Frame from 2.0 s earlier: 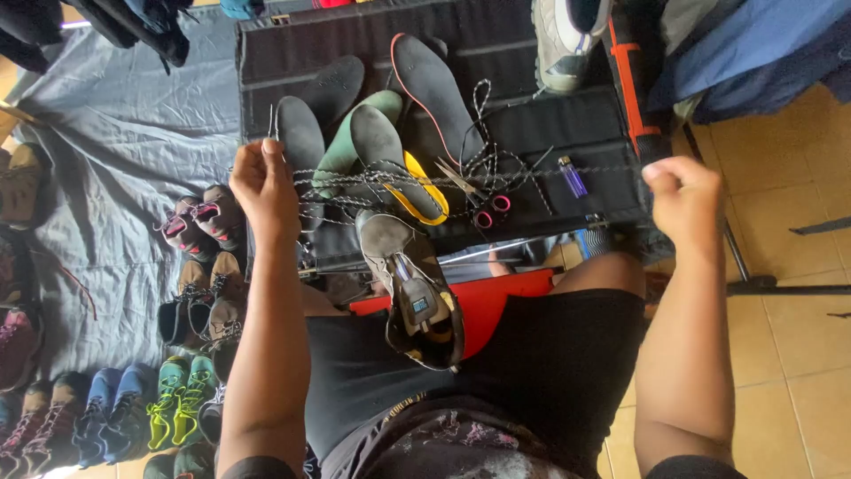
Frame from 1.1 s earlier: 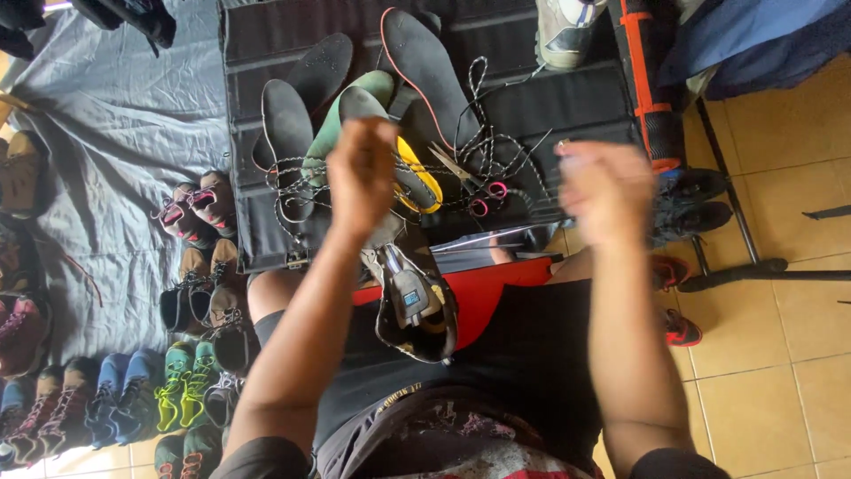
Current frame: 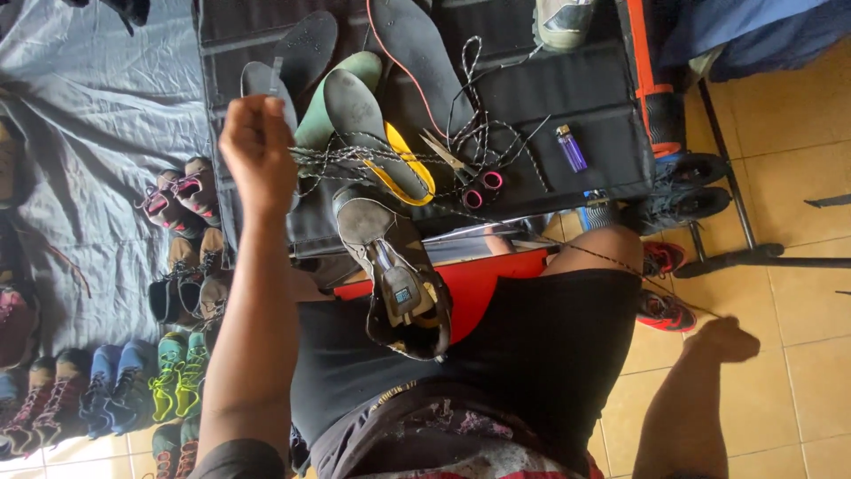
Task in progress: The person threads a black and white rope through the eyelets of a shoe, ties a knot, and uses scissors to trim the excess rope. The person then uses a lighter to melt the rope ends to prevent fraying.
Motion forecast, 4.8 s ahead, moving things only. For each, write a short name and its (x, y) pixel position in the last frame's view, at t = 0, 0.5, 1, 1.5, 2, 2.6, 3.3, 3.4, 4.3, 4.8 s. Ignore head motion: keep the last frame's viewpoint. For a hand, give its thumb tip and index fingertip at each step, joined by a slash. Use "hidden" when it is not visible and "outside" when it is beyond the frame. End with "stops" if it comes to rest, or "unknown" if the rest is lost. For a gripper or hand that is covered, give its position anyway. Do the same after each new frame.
black and white speckled rope: (359, 160) (359, 160) (359, 160) (359, 160) (359, 160) (419, 158) (510, 103) (526, 107) (334, 172) (314, 187)
dark speckled lace: (532, 237) (448, 182) (566, 197) (258, 107) (237, 139) hidden hidden hidden hidden hidden
left hand: (278, 104)/(283, 113) (453, 161)/(457, 158) (292, 121)/(298, 124) (269, 117)/(266, 117) (269, 151)/(267, 153) (426, 146)/(413, 128) (356, 143)/(353, 135) (336, 136)/(334, 127) (384, 141)/(375, 133) (315, 138)/(305, 124)
right hand: (718, 323)/(728, 326) (450, 226)/(448, 211) (759, 237)/(772, 231) (646, 321)/(646, 318) (587, 177)/(588, 169) (483, 139)/(475, 138) (801, 54)/(819, 39) outside (391, 157)/(385, 158) (399, 171)/(387, 161)

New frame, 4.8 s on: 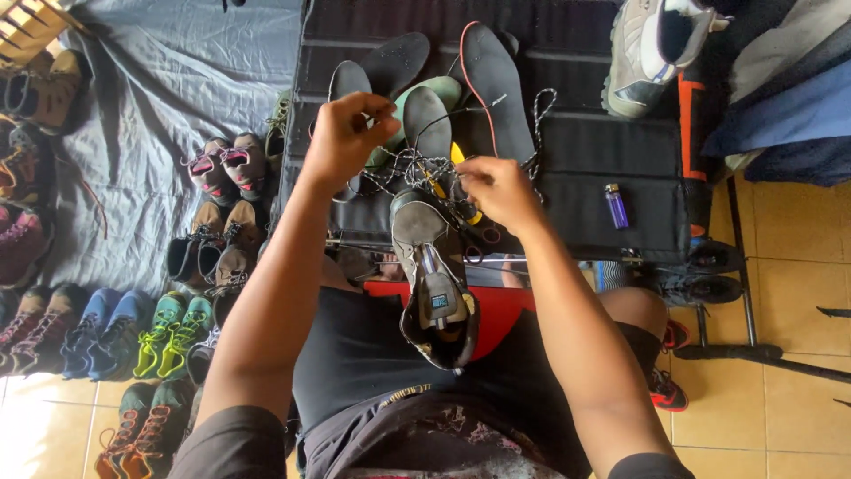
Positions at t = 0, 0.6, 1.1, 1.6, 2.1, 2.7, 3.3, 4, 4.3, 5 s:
black and white speckled rope: (423, 168) (577, 190) (481, 186) (647, 172) (636, 191) (579, 197) (611, 136) (598, 148) (596, 155) (596, 155)
left hand: (409, 133)/(403, 119) (417, 199)/(419, 193) (470, 186)/(472, 178) (422, 169)/(423, 165) (386, 136)/(383, 139) (449, 159)/(444, 154) (382, 143)/(376, 140) (353, 178)/(359, 187) (365, 194)/(367, 197) (414, 212)/(400, 195)
right hand: (463, 183)/(455, 171) (796, 195)/(816, 192) (484, 195)/(482, 195) outside/(848, 190) (831, 197)/(818, 190) (615, 163)/(628, 139) (688, 100)/(673, 106) (538, 198)/(543, 167) (507, 217)/(508, 214) (514, 205)/(521, 202)

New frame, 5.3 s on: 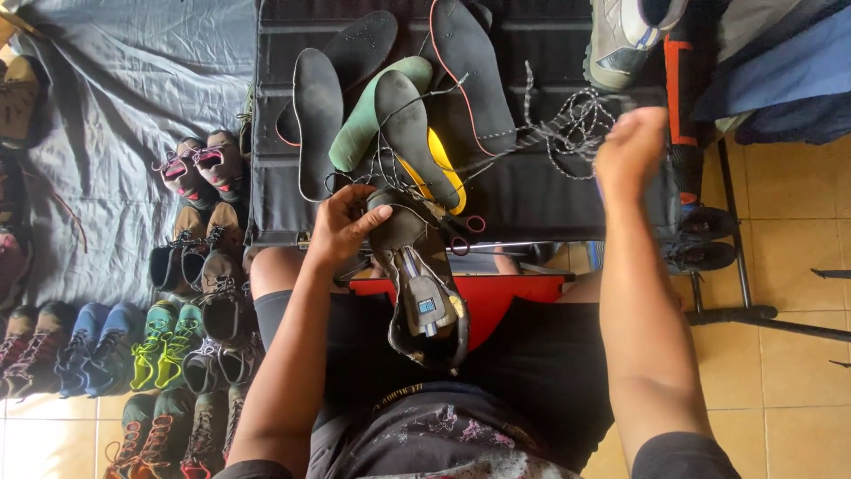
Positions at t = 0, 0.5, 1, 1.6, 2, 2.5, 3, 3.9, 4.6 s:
dark speckled lace: (339, 181) (344, 178) (437, 192) (459, 212) (462, 216) (450, 217) (444, 194) (463, 142) (561, 173)
left hand: (396, 212)/(382, 192) (367, 191)/(367, 191) (436, 198)/(435, 200) (441, 218)/(442, 218) (451, 221)/(451, 222) (414, 215)/(413, 216) (350, 183)/(350, 186) (240, 79)/(233, 74) (308, 161)/(306, 128)
right hand: (633, 117)/(625, 125) (578, 145)/(581, 139) (437, 201)/(435, 190) (468, 211)/(466, 211) (467, 217)/(463, 212) (484, 206)/(480, 213) (589, 167)/(584, 169) (727, 199)/(728, 191) (722, 183)/(723, 183)

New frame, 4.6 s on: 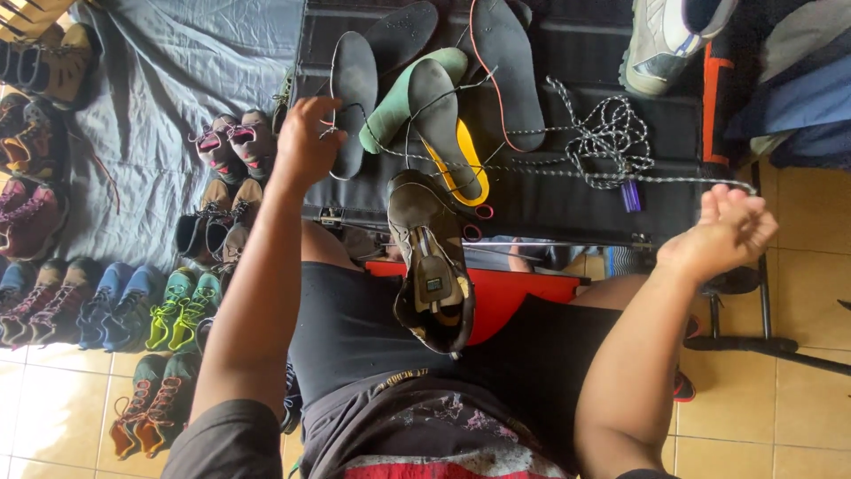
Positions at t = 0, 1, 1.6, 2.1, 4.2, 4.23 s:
dark speckled lace: (585, 173) (493, 178) (476, 199) (459, 218) (573, 92) (580, 92)
left hand: (337, 139)/(338, 107) (443, 252)/(399, 205) (432, 228)/(420, 193) (456, 233)/(454, 215) unknown
right hand: (751, 200)/(752, 201) (504, 177)/(511, 166) (470, 213)/(473, 207) (466, 222)/(466, 216) (560, 134)/(570, 117) (563, 135)/(575, 114)

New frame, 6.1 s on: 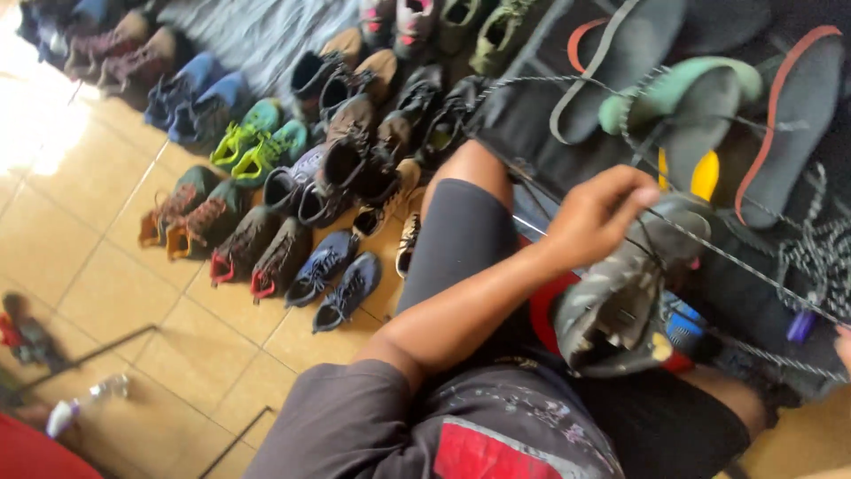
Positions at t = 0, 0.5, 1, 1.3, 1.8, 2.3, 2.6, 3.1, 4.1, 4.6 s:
dark speckled lace: (731, 259) (740, 273) (643, 223) (534, 211) (508, 226) (472, 225) (478, 223) (538, 221) (516, 231) (523, 217)
left hand: (650, 197)/(653, 193) (668, 221)/(665, 219) (455, 106)/(460, 107) (514, 171)/(518, 172) (437, 180)/(439, 190) (429, 194)/(426, 201) (430, 192)/(430, 196) (531, 228)/(528, 230) (523, 225)/(522, 235) (522, 211)/(523, 219)

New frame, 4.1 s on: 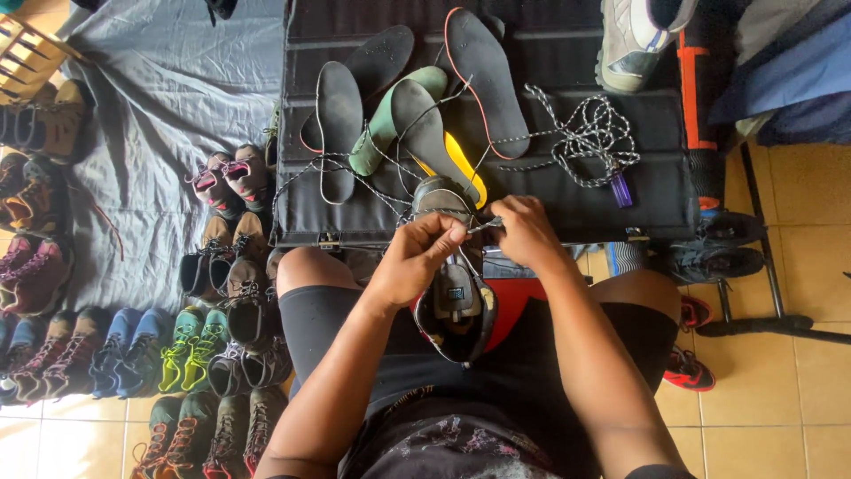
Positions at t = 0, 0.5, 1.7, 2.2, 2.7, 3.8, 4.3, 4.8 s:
large dark-handled scissors: hidden (582, 229) (515, 247) (514, 240) (511, 241) (512, 242) (589, 231) (539, 237)
dark speckled lace: (476, 228) (465, 219) (502, 207) (503, 214) (503, 214) (501, 216) (504, 230) (499, 228)
left hand: (464, 228)/(467, 238) (462, 213)/(468, 220) (497, 216)/(498, 211) (500, 224)/(503, 218) (501, 223)/(502, 219) (500, 222)/(500, 223) (500, 232)/(505, 241) (495, 221)/(492, 258)
right hand: (491, 231)/(492, 214) (580, 248)/(589, 214) (506, 310)/(489, 252) (490, 290)/(496, 257) (485, 287)/(497, 261) (483, 280)/(503, 262) (509, 243)/(537, 225) (491, 233)/(517, 216)

